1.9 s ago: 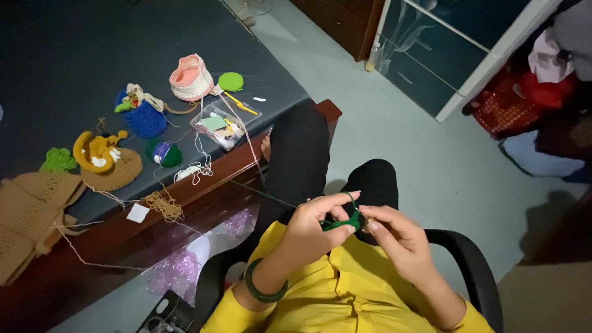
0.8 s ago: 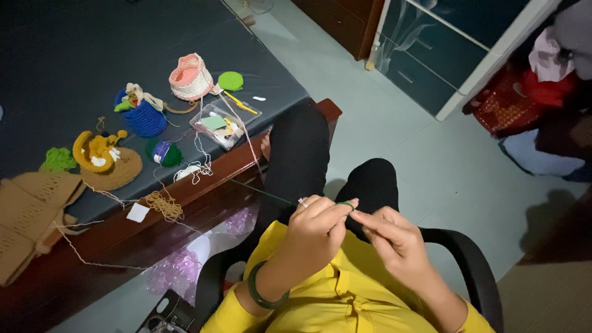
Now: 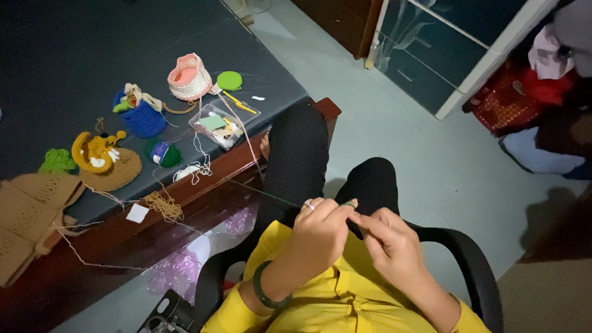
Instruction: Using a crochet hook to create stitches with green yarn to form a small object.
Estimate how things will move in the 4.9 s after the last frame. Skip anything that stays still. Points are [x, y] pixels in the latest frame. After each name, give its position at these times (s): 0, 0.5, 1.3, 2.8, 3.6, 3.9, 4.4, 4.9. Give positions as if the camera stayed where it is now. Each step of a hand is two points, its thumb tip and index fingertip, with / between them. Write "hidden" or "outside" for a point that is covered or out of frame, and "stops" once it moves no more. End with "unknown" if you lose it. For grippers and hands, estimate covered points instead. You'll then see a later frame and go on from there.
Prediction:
dark green crochet piece: [349, 206] [341, 220] [345, 218] [332, 221] stops
left hand: [355, 212]/[347, 222] [352, 215]/[357, 193] [356, 215]/[356, 198] [339, 217]/[353, 194] [336, 219]/[349, 199] [341, 221]/[349, 201] [338, 221]/[349, 205] [337, 221]/[350, 206]
right hand: [369, 228]/[350, 213] [371, 224]/[359, 208] [369, 220]/[362, 207] [379, 230]/[354, 217] stops

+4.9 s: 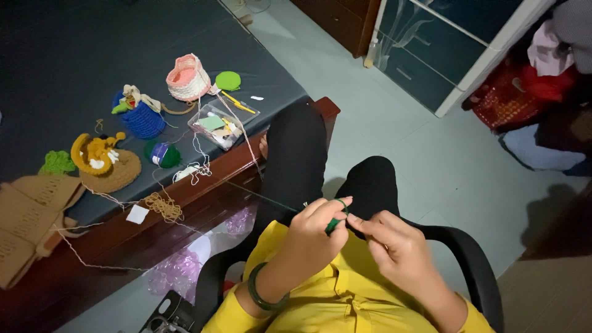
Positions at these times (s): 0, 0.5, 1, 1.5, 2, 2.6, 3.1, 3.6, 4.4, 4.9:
dark green crochet piece: [332, 224] [334, 222] [336, 219] [344, 218] [328, 218] [325, 216] [327, 217] [331, 222] [332, 218] [332, 215]
left hand: [335, 221]/[348, 206] [357, 210]/[350, 221] [343, 213]/[351, 197] [347, 212]/[355, 189] [346, 214]/[337, 180] [340, 216]/[340, 180] [342, 218]/[344, 185] [336, 217]/[346, 189] [355, 217]/[359, 202] [346, 206]/[340, 181]
right hand: [374, 232]/[352, 220] [367, 229]/[350, 215] [364, 226]/[353, 212] [364, 223]/[357, 212] [372, 220]/[358, 211] [366, 227]/[354, 213] [369, 225]/[353, 213] [380, 227]/[354, 215] [360, 224]/[353, 222] [363, 221]/[358, 209]

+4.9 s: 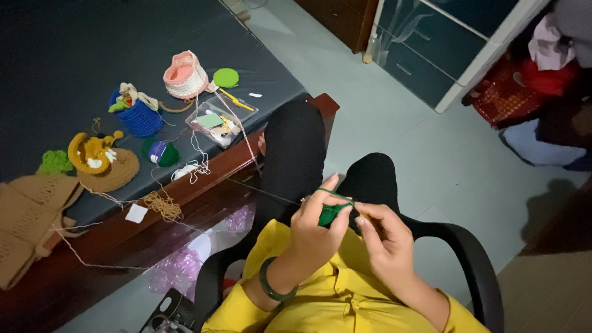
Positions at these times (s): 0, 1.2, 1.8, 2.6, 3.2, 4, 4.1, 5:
dark green crochet piece: [330, 215] [319, 218] [321, 219] [344, 214] [361, 210] [334, 217] [330, 214] [329, 211]
left hand: [345, 205]/[338, 180] [337, 211]/[326, 178] [333, 217]/[332, 182] [332, 216]/[360, 198] [360, 209]/[371, 184] [354, 214]/[333, 175] [352, 211]/[331, 169] [345, 214]/[335, 175]
right hand: [362, 220]/[357, 207] [359, 227]/[349, 209] [363, 228]/[349, 214] [359, 232]/[346, 222] [379, 225]/[374, 212] [361, 221]/[360, 215] [362, 222]/[359, 212] [367, 226]/[357, 208]

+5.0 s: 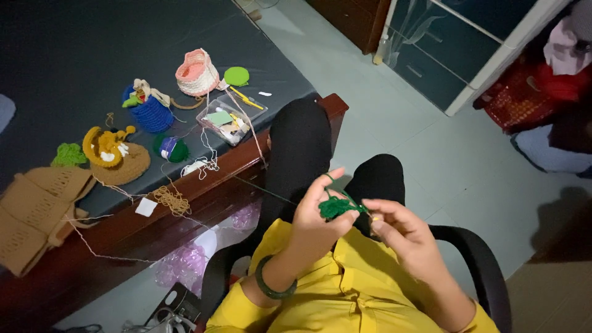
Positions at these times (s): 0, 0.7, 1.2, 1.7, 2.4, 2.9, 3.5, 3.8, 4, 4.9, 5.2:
dark green crochet piece: [337, 207] [335, 214] [336, 219] [337, 221] [332, 216] [331, 219] [350, 227] [338, 217] [340, 219] [328, 211] [327, 211]
yellow-handled crochet hook: [373, 218] [363, 215] hidden hidden [357, 214] [357, 216] hidden hidden hidden [380, 214] [358, 212]
left hand: [353, 210]/[344, 171] [350, 215]/[348, 176] [345, 222]/[355, 182] [344, 221]/[357, 184] [348, 213]/[345, 181] [347, 217]/[344, 182] [357, 217]/[353, 226] [351, 212]/[343, 182] [351, 206]/[352, 203] [345, 209]/[331, 166] [341, 210]/[331, 169]
right hand: [375, 224]/[365, 205] [384, 226]/[365, 213] [386, 229]/[362, 216] [380, 229]/[359, 212] [378, 229]/[361, 214] [382, 233]/[361, 215] [377, 228]/[360, 215] [375, 224]/[361, 210] [375, 224]/[363, 210] [388, 220]/[361, 204] [376, 224]/[357, 209]

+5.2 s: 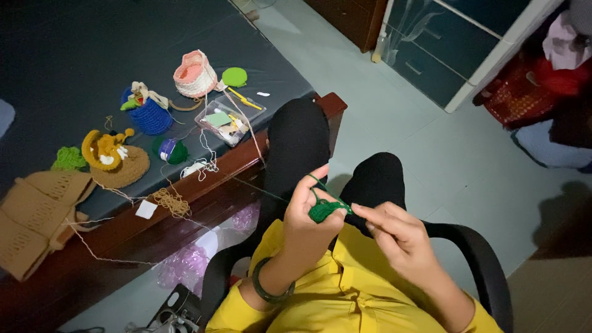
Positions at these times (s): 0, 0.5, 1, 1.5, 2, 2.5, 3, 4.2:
dark green crochet piece: [325, 211] [331, 213] [333, 217] [335, 220] [338, 215] [342, 213] [329, 209] [333, 216]
left hand: [338, 210]/[328, 169] [349, 212]/[341, 176] [345, 215]/[345, 179] [342, 221]/[352, 186] [349, 210]/[343, 182] [358, 212]/[337, 172] [346, 211]/[330, 170] [342, 219]/[350, 180]
right hand: [374, 223]/[355, 208] [373, 223]/[359, 206] [383, 228]/[360, 212] [384, 228]/[357, 213] [377, 224]/[361, 212] [371, 220]/[366, 211] [379, 223]/[359, 208] [387, 230]/[360, 213]

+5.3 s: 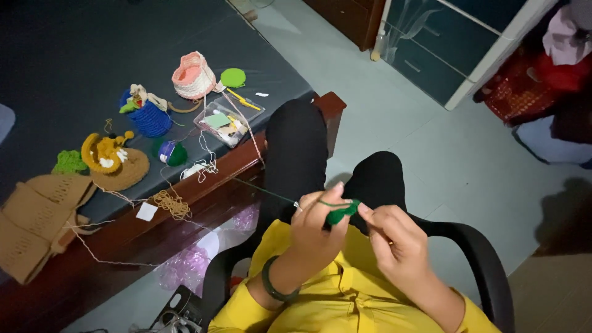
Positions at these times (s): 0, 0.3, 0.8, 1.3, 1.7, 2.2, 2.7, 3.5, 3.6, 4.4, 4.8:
dark green crochet piece: [340, 215] [342, 211] [341, 209] [338, 210] [337, 210] [337, 210] [337, 210] [347, 223] [344, 224] [347, 230] [345, 232]
yellow-handled crochet hook: hidden hidden [370, 217] [373, 219] [371, 218] [370, 218] [367, 218] [367, 223] [352, 220] [352, 221] [353, 226]
left hand: [346, 206]/[341, 188] [353, 213]/[332, 172] [347, 208]/[336, 171] [346, 210]/[339, 170] [346, 209]/[338, 171] [347, 210]/[340, 171] [345, 212]/[340, 172] [333, 214]/[343, 183] [332, 215]/[343, 181] [334, 224]/[347, 181] [334, 217]/[343, 180]
right hand: [373, 221]/[363, 218] [369, 219]/[363, 207] [375, 220]/[361, 206] [371, 224]/[364, 206] [371, 223]/[360, 208] [369, 222]/[361, 211] [366, 224]/[353, 200] [371, 227]/[352, 210] [378, 228]/[354, 215] [383, 229]/[357, 215] [389, 231]/[356, 222]

